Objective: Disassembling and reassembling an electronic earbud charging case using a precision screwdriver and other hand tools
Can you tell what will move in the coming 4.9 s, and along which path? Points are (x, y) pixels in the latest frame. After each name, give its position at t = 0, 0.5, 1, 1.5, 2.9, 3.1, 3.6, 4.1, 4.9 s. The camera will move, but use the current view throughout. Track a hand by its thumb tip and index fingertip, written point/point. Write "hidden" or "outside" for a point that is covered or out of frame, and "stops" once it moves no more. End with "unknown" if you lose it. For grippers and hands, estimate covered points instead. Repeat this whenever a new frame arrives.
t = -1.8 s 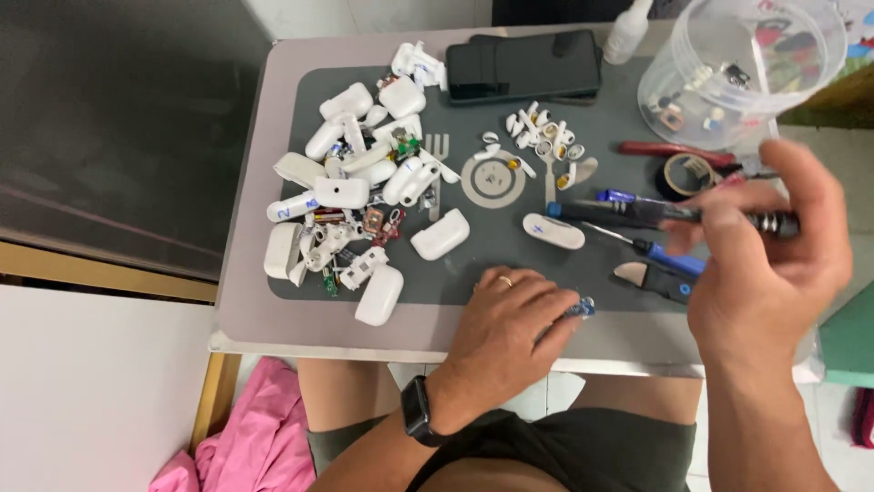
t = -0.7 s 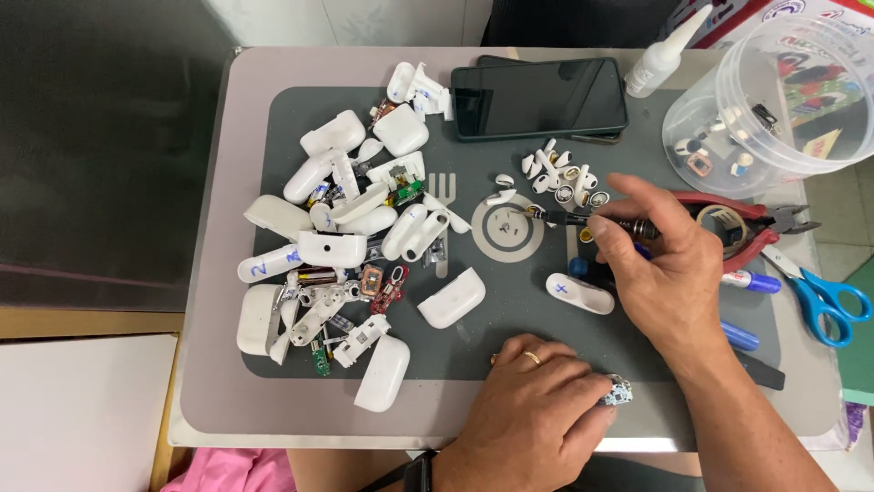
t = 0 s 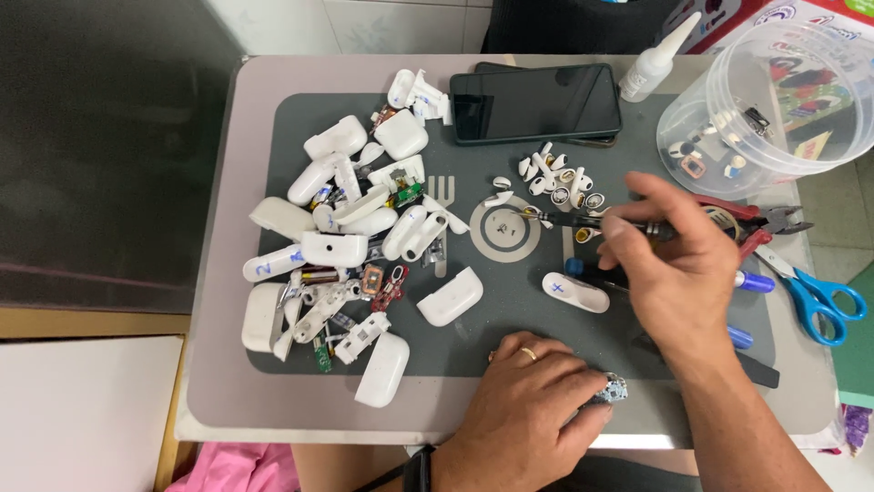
black precision screwdriver: (595, 223) (693, 342) (714, 403) (714, 408) (746, 433) (733, 429) (681, 419) (676, 423) (669, 429)
left hand: (605, 399)/(601, 386) (604, 399)/(608, 377) (600, 396)/(617, 377) (605, 397)/(615, 377) (610, 396)/(626, 384) (608, 396)/(623, 382) (610, 400)/(618, 384) stops
right hand: (615, 225)/(627, 184) (725, 349)/(757, 296) (733, 409)/(768, 357) (728, 412)/(774, 361) (756, 437)/(756, 382) (743, 427)/(729, 365) (689, 435)/(659, 365) (667, 424)/(665, 389) (683, 432)/(673, 373)

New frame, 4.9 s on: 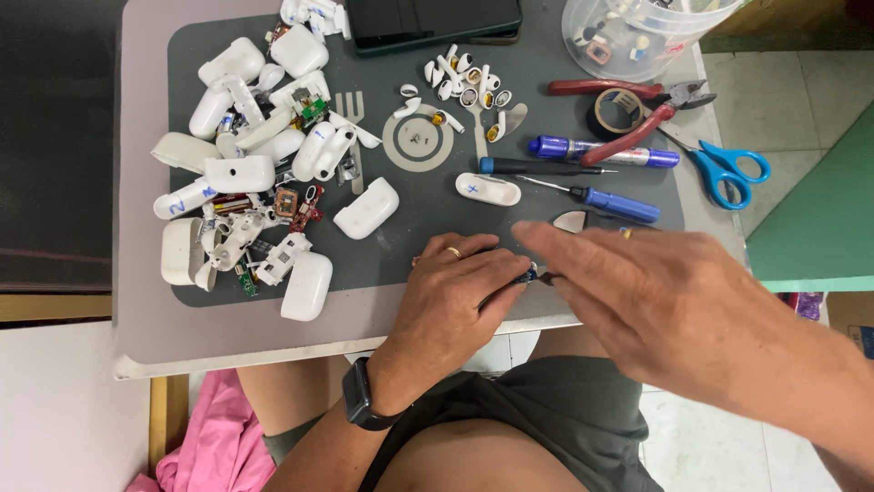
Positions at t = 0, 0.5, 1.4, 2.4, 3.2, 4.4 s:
right hand: (565, 284)/(541, 222) (548, 317)/(536, 238) (566, 309)/(502, 262) (547, 281)/(530, 235) (567, 275)/(510, 254) (573, 275)/(527, 228)

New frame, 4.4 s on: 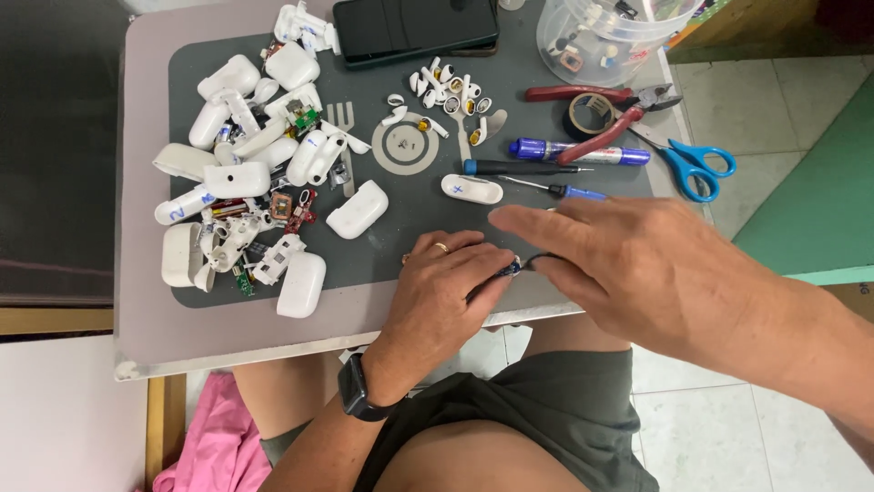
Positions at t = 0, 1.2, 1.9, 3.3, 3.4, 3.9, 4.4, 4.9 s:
black precision screwdriver: (535, 261) (541, 257) (531, 265) hidden hidden (596, 257) (588, 259) (589, 259)
charging case inner assembly with blue circuit board: (505, 269) (505, 268) (509, 269) (502, 272) (506, 269) (493, 258) stops
left hand: (505, 274)/(508, 258) (500, 272)/(510, 259) (506, 273)/(513, 258) (502, 276)/(506, 260) (502, 274)/(508, 256) (478, 255)/(489, 238) (477, 252)/(485, 235) (487, 265)/(489, 240)
right hand: (549, 259)/(504, 215) (522, 259)/(508, 213) (543, 248)/(497, 216) (521, 256)/(507, 215) (529, 250)/(511, 210) (616, 226)/(614, 197) (613, 232)/(607, 211) (612, 232)/(606, 212)

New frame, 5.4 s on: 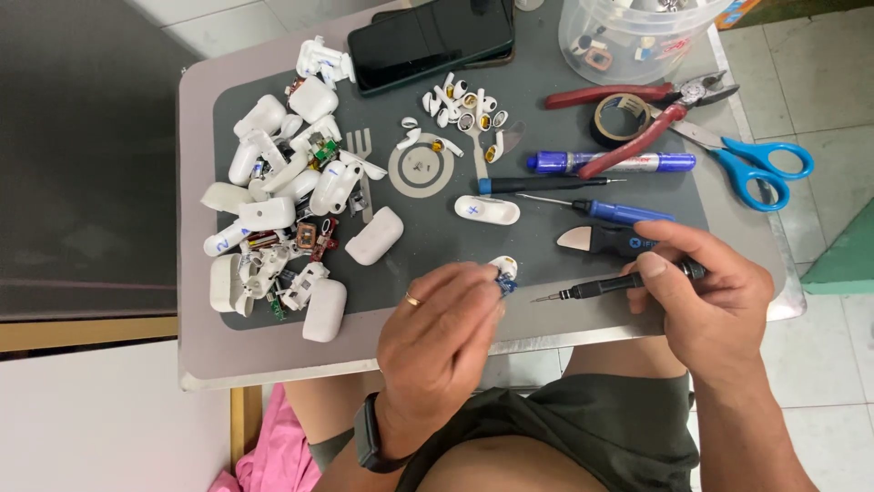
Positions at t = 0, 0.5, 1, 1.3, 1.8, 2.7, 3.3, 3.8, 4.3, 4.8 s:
black precision screwdriver: (620, 283) (620, 282) (641, 252) (600, 266) (578, 268) (653, 264) stops
charging case inner assembly with blue circuit board: (503, 276) (516, 287) (504, 288) (457, 279) (456, 287) (485, 273) (488, 272) (487, 275) (483, 281) (577, 231)
white case lid marked with blue X: (488, 210) (488, 210) (488, 210) (488, 210) (488, 210) (488, 210) (492, 205) (466, 227) (466, 227) (485, 221)
left hand: (495, 296)/(492, 290) (505, 297)/(508, 286) (489, 293)/(504, 273) (457, 301)/(478, 273) (438, 300)/(450, 268) (409, 286)/(420, 275) (467, 225)/(482, 198) (380, 235)/(390, 207) (334, 262)/(320, 219) (474, 242)/(480, 215)
right hand: (647, 255)/(641, 230) (647, 254)/(639, 230) (667, 247)/(684, 210) (623, 270)/(637, 243) (596, 267)/(593, 262) (496, 286)/(498, 265) (492, 284)/(497, 259) (504, 285)/(497, 264) (507, 285)/(494, 269) (574, 256)/(585, 237)

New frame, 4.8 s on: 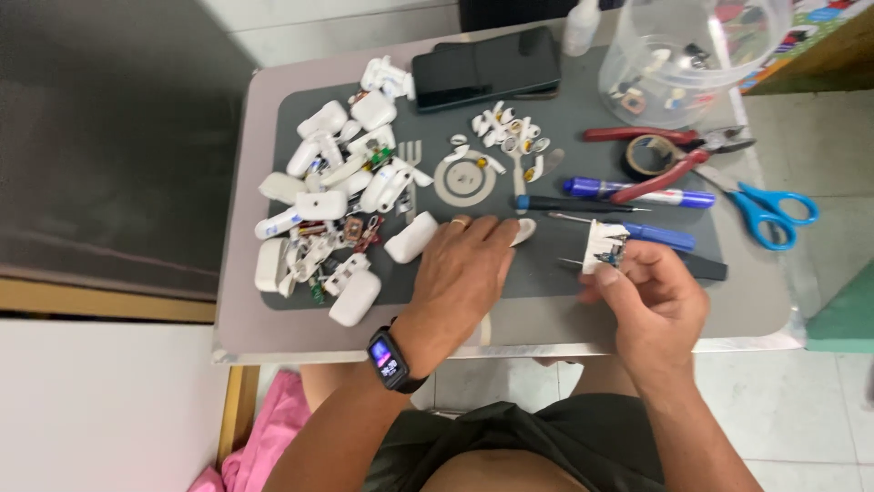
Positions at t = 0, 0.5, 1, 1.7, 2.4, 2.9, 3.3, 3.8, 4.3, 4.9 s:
charging case inner assembly with blue circuit board: (605, 247) (564, 240) (558, 243) (562, 248) (560, 247) (553, 248) (558, 253) (554, 253) (562, 255) (568, 257)
white case lid marked with blue X: (520, 231) (509, 237) (534, 247) (531, 247) (524, 244) (516, 245) (525, 247) (522, 246) (539, 247) (546, 249)
left hand: (508, 249)/(517, 225) (517, 267)/(516, 228) (544, 270)/(533, 231) (537, 264)/(532, 232) (537, 265)/(522, 225) (531, 261)/(512, 223) (542, 269)/(530, 239) (540, 266)/(530, 240) (549, 270)/(533, 236) (549, 274)/(545, 243)
right hand: (601, 270)/(612, 254) (567, 260)/(565, 241) (553, 266)/(557, 250) (552, 271)/(557, 243) (550, 268)/(554, 238) (551, 275)/(551, 241) (560, 275)/(555, 247) (561, 272)/(554, 246) (572, 273)/(568, 241) (568, 276)/(566, 239)

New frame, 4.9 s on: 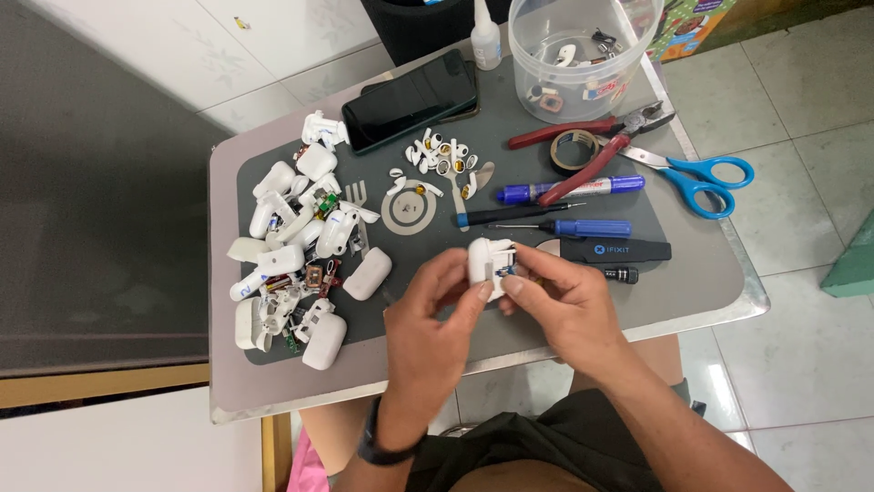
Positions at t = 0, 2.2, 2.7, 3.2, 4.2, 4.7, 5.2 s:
charging case inner assembly with blue circuit board: (503, 265) (486, 262) (482, 259) (477, 262) (485, 272) (408, 368) (362, 356)
white case lid marked with blue X: (479, 262) (466, 263) (462, 261) (460, 264) (464, 272) (381, 364) (338, 357)
white charging case outer shell: (367, 273) (367, 273) (367, 273) (367, 273) (367, 273) (367, 273) (392, 274)
right hand: (508, 283)/(503, 247) (492, 277)/(494, 251) (488, 276)/(486, 252) (492, 280)/(492, 252) (509, 282)/(505, 253) (404, 301)/(379, 278) (401, 290)/(379, 264)

